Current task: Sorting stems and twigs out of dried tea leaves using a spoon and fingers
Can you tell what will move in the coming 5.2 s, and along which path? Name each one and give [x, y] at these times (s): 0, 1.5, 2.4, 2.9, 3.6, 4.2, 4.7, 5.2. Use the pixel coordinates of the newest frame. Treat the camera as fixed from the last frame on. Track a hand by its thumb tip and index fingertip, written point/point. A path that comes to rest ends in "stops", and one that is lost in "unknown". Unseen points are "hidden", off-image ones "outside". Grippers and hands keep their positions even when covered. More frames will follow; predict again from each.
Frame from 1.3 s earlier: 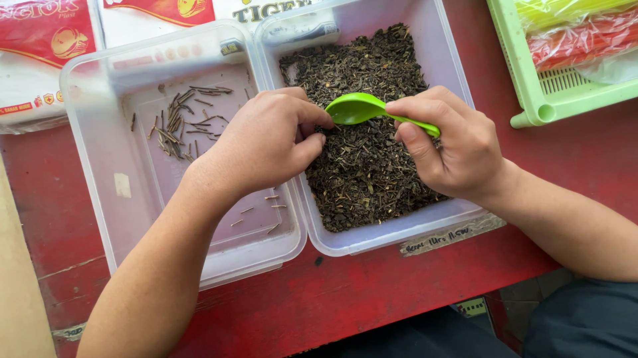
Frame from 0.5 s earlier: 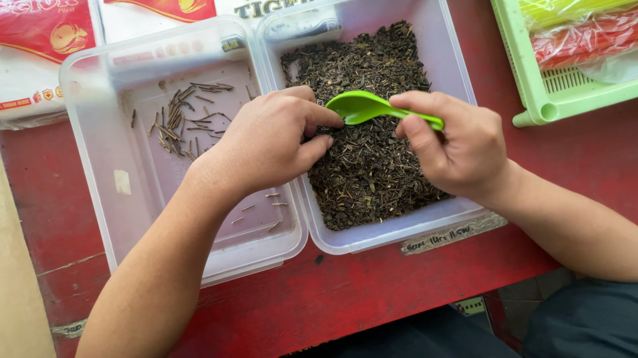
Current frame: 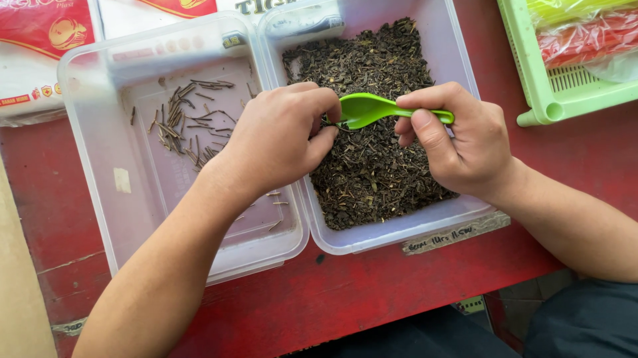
green plastic spoon: [387, 107] [406, 110] [415, 122] [414, 124] [416, 122] [418, 113] [407, 119] [397, 113]
left hand: [329, 129]/[331, 124] [349, 103]/[339, 105] [341, 107]/[336, 104] [345, 120]/[343, 120] [355, 146]/[362, 143] [348, 114]/[345, 114] [345, 115]/[343, 108] [347, 117]/[343, 109]
right hand: [416, 112]/[403, 103] [428, 145]/[430, 133] [440, 151]/[437, 134] [437, 128]/[436, 114] [439, 112]/[438, 108] [445, 142]/[443, 123] [431, 139]/[429, 123] [417, 127]/[412, 110]

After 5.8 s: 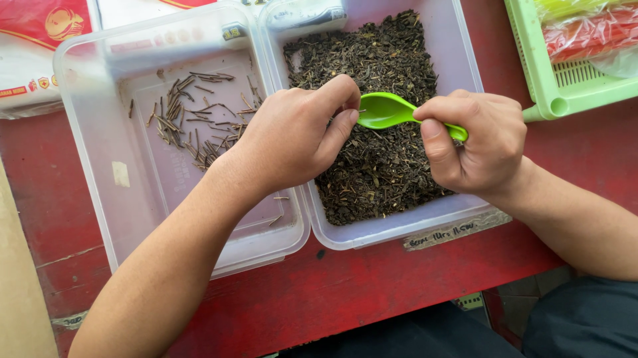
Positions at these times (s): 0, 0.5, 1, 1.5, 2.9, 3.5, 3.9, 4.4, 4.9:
green plastic spoon: [405, 111] [406, 109] [405, 109] [409, 105] [408, 98] [409, 102] [414, 102] [420, 99] [430, 82]
left hand: [353, 115]/[348, 108] [352, 110]/[350, 102] [352, 114]/[350, 105] [351, 108]/[350, 105] [335, 103]/[335, 98] [234, 140]/[226, 157] [350, 129]/[313, 131] [361, 131]/[335, 136] [348, 109]/[342, 116]
right hand: [429, 121]/[421, 112] [436, 111]/[426, 103] [433, 111]/[423, 103] [438, 95]/[426, 95] [442, 75]/[432, 81] [446, 78]/[435, 84] [451, 78]/[439, 84] [458, 73]/[443, 80] [478, 85]/[461, 78]

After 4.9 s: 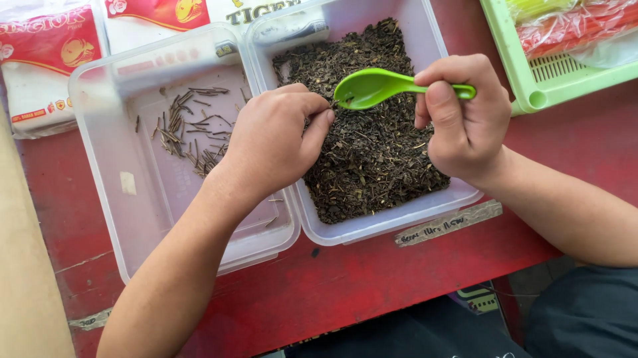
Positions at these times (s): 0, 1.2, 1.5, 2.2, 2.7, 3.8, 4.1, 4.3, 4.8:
green plastic spoon: [397, 85] [389, 110] [385, 108] [376, 102] [377, 103] [385, 118] [371, 122] [379, 110] [382, 100]
left hand: [328, 113]/[325, 121] [316, 147]/[293, 162] [254, 141]/[225, 166] [215, 152]/[198, 169] [216, 155]/[211, 165] [296, 100]/[286, 94] [293, 101]/[285, 98] [290, 96]/[282, 99] [292, 107]/[305, 101]
right hand: [438, 85]/[425, 79] [396, 111]/[419, 109] [401, 102]/[391, 83] [412, 111]/[391, 97] [409, 109]/[391, 98] [404, 140]/[395, 123] [383, 137]/[379, 125] [396, 132]/[393, 115] [401, 117]/[397, 101]

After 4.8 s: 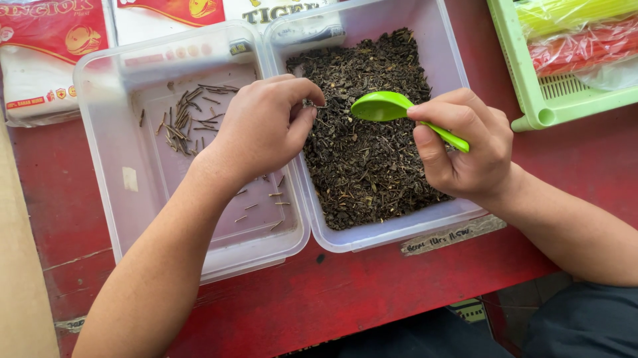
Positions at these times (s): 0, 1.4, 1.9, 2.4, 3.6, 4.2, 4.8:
green plastic spoon: [403, 109] [422, 96] [420, 101] [393, 106] [385, 108] [395, 102] [394, 94]
left hand: [307, 111]/[320, 106] [314, 116]/[312, 118] [304, 118]/[305, 125] [309, 123]/[311, 128] [317, 127]/[318, 131] [319, 118]/[316, 126] [250, 139]/[216, 164]
right hand: [421, 128]/[417, 111] [450, 113]/[440, 99] [448, 113]/[439, 99] [419, 133]/[408, 116] [409, 128]/[398, 112] [420, 120]/[410, 107] [419, 114]/[405, 94]

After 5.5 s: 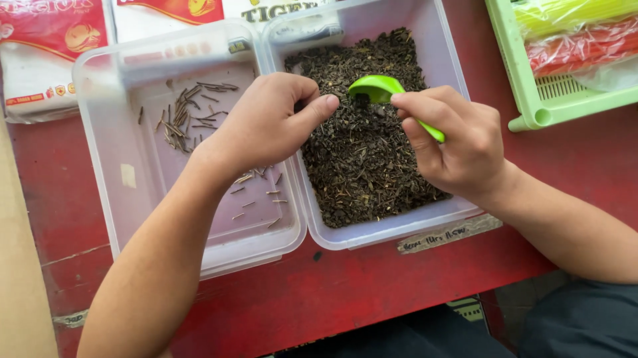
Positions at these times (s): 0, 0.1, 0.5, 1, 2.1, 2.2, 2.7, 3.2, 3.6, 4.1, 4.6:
green plastic spoon: [393, 93] [398, 94] [437, 114] [418, 125] [433, 102] [433, 113] [418, 145] [419, 109] [410, 143] [400, 112] [412, 92]
left hand: [334, 100]/[291, 121] [334, 103]/[293, 122] [336, 114]/[302, 132] [341, 112]/[303, 133] [344, 103]/[298, 128] [345, 103]/[299, 128] [346, 105]/[301, 128] [344, 102]/[300, 128] [347, 102]/[303, 128] [337, 85]/[290, 116] [338, 91]/[291, 117]
right hand: [409, 118]/[398, 99] [415, 117]/[406, 100] [442, 92]/[455, 102] [413, 100]/[415, 113] [440, 110]/[438, 89] [439, 121]/[440, 99] [408, 140]/[417, 133] [424, 89]/[431, 95] [395, 129]/[404, 127] [400, 86]/[406, 99] [413, 112]/[426, 95]

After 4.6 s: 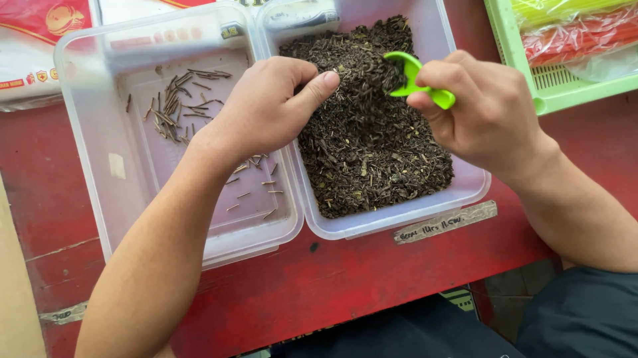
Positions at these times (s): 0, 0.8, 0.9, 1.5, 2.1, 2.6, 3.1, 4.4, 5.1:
green plastic spoon: [413, 78] [440, 96] [448, 90] [429, 110] [433, 83] [416, 118] [409, 125] [400, 124] [385, 132]
left hand: [336, 77]/[289, 104] [337, 84]/[290, 105] [337, 84]/[290, 106] [338, 84]/[291, 106] [336, 93]/[299, 113] [337, 95]/[299, 112] [336, 96]/[302, 112] [338, 106]/[312, 117] [340, 106]/[315, 117]
right hand: [413, 98]/[426, 81] [447, 80]/[458, 79] [456, 69]/[463, 68] [429, 85]/[443, 86] [446, 67]/[448, 70] [420, 98]/[422, 96] [410, 106]/[409, 107] [404, 101]/[405, 106] [391, 109]/[391, 115]

